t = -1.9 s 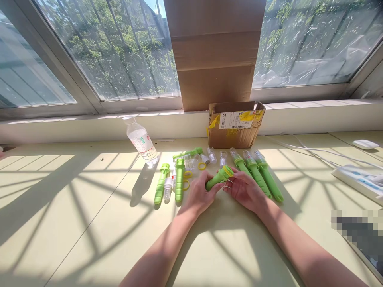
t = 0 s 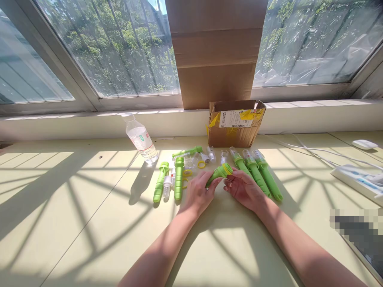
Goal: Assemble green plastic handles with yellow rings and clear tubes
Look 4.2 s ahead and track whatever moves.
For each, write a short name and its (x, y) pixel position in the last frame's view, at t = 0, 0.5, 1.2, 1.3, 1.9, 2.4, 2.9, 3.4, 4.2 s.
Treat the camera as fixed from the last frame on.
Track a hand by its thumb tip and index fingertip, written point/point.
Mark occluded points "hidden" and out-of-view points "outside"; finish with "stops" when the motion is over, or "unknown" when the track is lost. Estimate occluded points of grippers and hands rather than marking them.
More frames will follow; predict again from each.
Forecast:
left hand: (218, 178)/(217, 175) (219, 181)/(217, 185) (218, 180)/(217, 175) (218, 180)/(218, 176) (219, 181)/(220, 182) (218, 178)/(214, 181) (214, 175)/(209, 189) (220, 182)/(213, 182) (219, 180)/(217, 177)

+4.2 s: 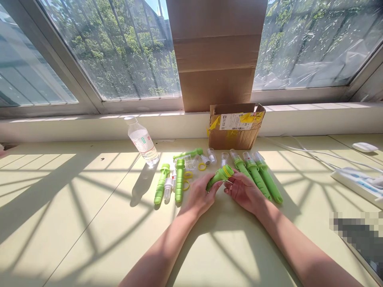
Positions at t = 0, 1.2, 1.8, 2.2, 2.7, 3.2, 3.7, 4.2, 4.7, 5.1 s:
left hand: (219, 182)/(218, 179) (216, 179)/(213, 192) (220, 181)/(218, 181) (217, 180)/(218, 189) (223, 186)/(218, 190) (220, 181)/(218, 177) (219, 181)/(219, 187) (225, 185)/(220, 186) (220, 180)/(221, 184) (217, 178)/(216, 188)

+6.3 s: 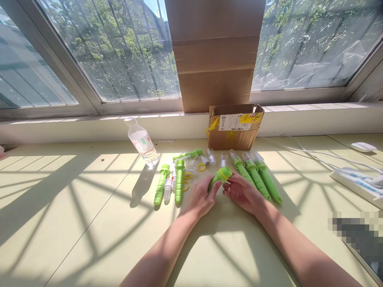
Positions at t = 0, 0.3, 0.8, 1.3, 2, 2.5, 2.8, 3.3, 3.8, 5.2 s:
left hand: (218, 182)/(217, 189) (222, 187)/(215, 182) (217, 182)/(216, 177) (215, 181)/(219, 180) (220, 183)/(216, 183) (221, 185)/(214, 184) (220, 184)/(215, 183) (221, 183)/(216, 176) (220, 184)/(216, 181) (218, 183)/(213, 180)

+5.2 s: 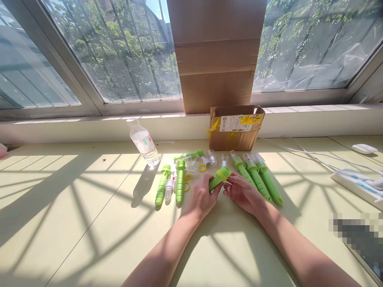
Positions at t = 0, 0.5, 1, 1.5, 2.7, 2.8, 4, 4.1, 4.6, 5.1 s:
green plastic handle with yellow ring: (220, 177) (219, 176) (221, 176) (221, 178) (224, 179) (223, 188) (230, 186) stops
left hand: (219, 184)/(214, 180) (219, 183)/(216, 177) (218, 183)/(221, 180) (220, 182)/(217, 189) (216, 182)/(222, 179) (217, 182)/(222, 179) (217, 178)/(214, 168) (216, 177)/(214, 166) (219, 178)/(217, 165) (219, 177)/(218, 165)

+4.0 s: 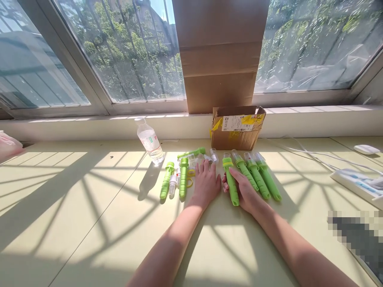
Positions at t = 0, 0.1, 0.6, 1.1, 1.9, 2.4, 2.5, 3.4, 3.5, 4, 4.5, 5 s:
green plastic handle with yellow ring: (231, 182) (232, 181) (231, 181) (231, 180) (231, 181) (231, 181) (232, 181) (231, 182) (231, 182) (228, 184) (226, 189) (226, 188)
white translucent nozzle insert: (208, 159) (208, 159) (208, 159) (211, 156) (212, 158) (216, 165) (218, 166) (214, 156) (215, 156) (211, 156) (209, 164) (208, 163)
left hand: (218, 175)/(216, 165) (218, 174)/(216, 163) (220, 175)/(219, 163) (220, 174)/(220, 163) (215, 168)/(216, 160) (221, 173)/(217, 164) (220, 174)/(218, 164) (206, 166)/(213, 161) (208, 164)/(211, 156) (206, 159)/(202, 153) (207, 157)/(207, 154) (206, 157)/(207, 155)
right hand: (230, 168)/(226, 176) (231, 168)/(226, 175) (230, 168)/(227, 176) (230, 167)/(226, 174) (231, 167)/(227, 174) (230, 168)/(226, 175) (230, 167)/(227, 176) (227, 169)/(223, 175) (227, 169)/(223, 175) (223, 172)/(220, 180) (217, 177)/(218, 189) (217, 176)/(218, 188)

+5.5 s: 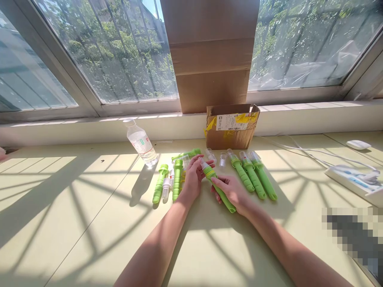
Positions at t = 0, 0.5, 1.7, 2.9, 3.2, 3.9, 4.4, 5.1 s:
green plastic handle with yellow ring: (220, 190) (221, 190) (222, 190) (232, 175) (232, 174) (227, 173) (219, 178) (215, 182)
white translucent nozzle insert: (203, 165) (206, 161) (210, 159) (231, 152) (230, 152) (221, 153) (208, 162) (201, 167)
clear plastic tube cap: (223, 159) (223, 159) (223, 159) (219, 167) (218, 168) (198, 147) (188, 160) (189, 164)
left hand: (203, 159)/(204, 156) (208, 162)/(208, 154) (209, 164)/(211, 156) (224, 182)/(227, 175) (222, 180)/(226, 174) (196, 145)/(197, 146) (200, 149)/(196, 158) (202, 167)/(203, 161)
right hand: (212, 179)/(213, 189) (215, 177)/(214, 187) (212, 181)/(212, 183) (223, 174)/(224, 176) (222, 174)/(223, 175) (219, 176)/(226, 184) (214, 183)/(220, 191) (212, 186)/(215, 186)

